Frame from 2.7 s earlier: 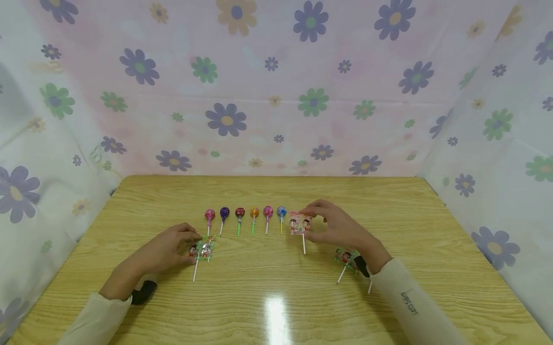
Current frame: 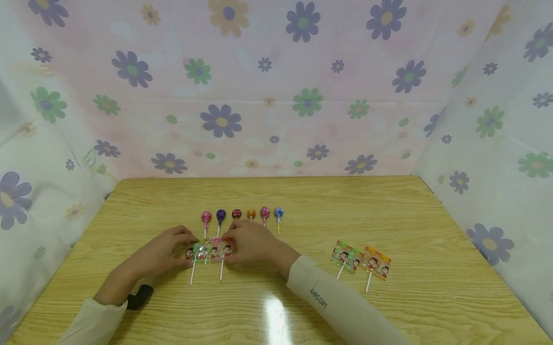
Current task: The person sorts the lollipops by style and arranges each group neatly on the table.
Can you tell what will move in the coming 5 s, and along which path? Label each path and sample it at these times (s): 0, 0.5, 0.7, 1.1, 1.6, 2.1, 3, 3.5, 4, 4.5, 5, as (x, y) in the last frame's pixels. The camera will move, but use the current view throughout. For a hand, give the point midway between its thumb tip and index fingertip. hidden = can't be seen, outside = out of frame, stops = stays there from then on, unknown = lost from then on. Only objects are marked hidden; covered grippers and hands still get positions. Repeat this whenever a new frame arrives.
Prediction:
flat lollipop in green wrapper: (347, 257) (347, 257) (347, 257) (347, 257) (347, 257) (347, 257) (344, 254) (348, 251) (354, 245) (341, 240) (316, 236)
right hand: (227, 252) (226, 254) (226, 254) (245, 247) (306, 239) (342, 248) (352, 258) (355, 254) (360, 248) (348, 243) (323, 237)

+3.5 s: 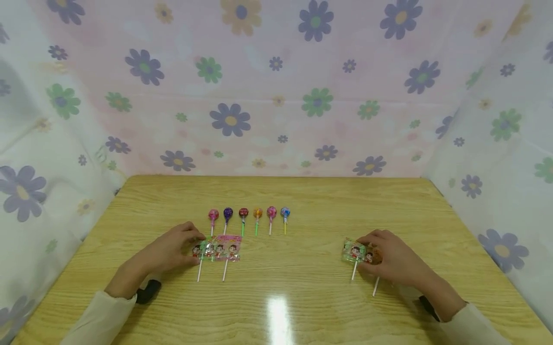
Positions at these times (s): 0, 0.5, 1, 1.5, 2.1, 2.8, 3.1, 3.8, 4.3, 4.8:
flat lollipop in green wrapper: (357, 253) (363, 248) (350, 243) (324, 237) (291, 235) (261, 246) (254, 248) stops
right hand: (363, 256) (367, 250) (356, 245) (330, 238) (296, 237) (266, 246) (259, 248) (257, 252) (289, 245) (353, 249)

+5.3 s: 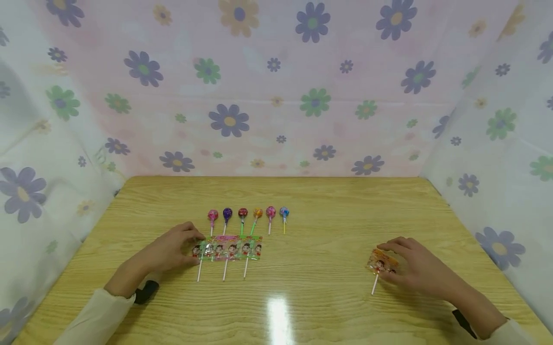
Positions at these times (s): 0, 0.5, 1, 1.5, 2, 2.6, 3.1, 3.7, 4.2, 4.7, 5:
flat lollipop in orange wrapper: (382, 265) (383, 266) (382, 267) (383, 265) (386, 258) (376, 252) (357, 247) (335, 244) (316, 240) (297, 237) (287, 238)
right hand: (383, 263) (388, 268) (385, 269) (384, 268) (388, 260) (378, 254) (359, 249) (339, 244) (321, 242) (302, 240) (290, 240)

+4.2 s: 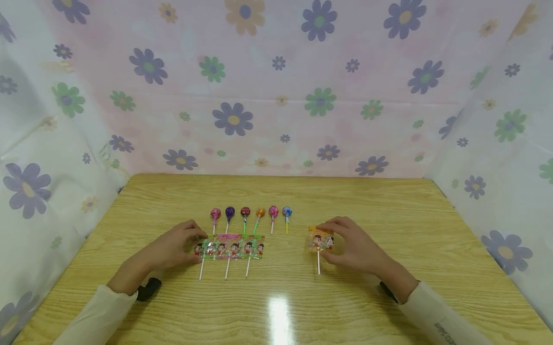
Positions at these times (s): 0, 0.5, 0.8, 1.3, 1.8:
flat lollipop in orange wrapper: (321, 241) (301, 238) (291, 239) (278, 243) (274, 246)
right hand: (324, 242) (305, 240) (293, 240) (281, 244) (277, 246)

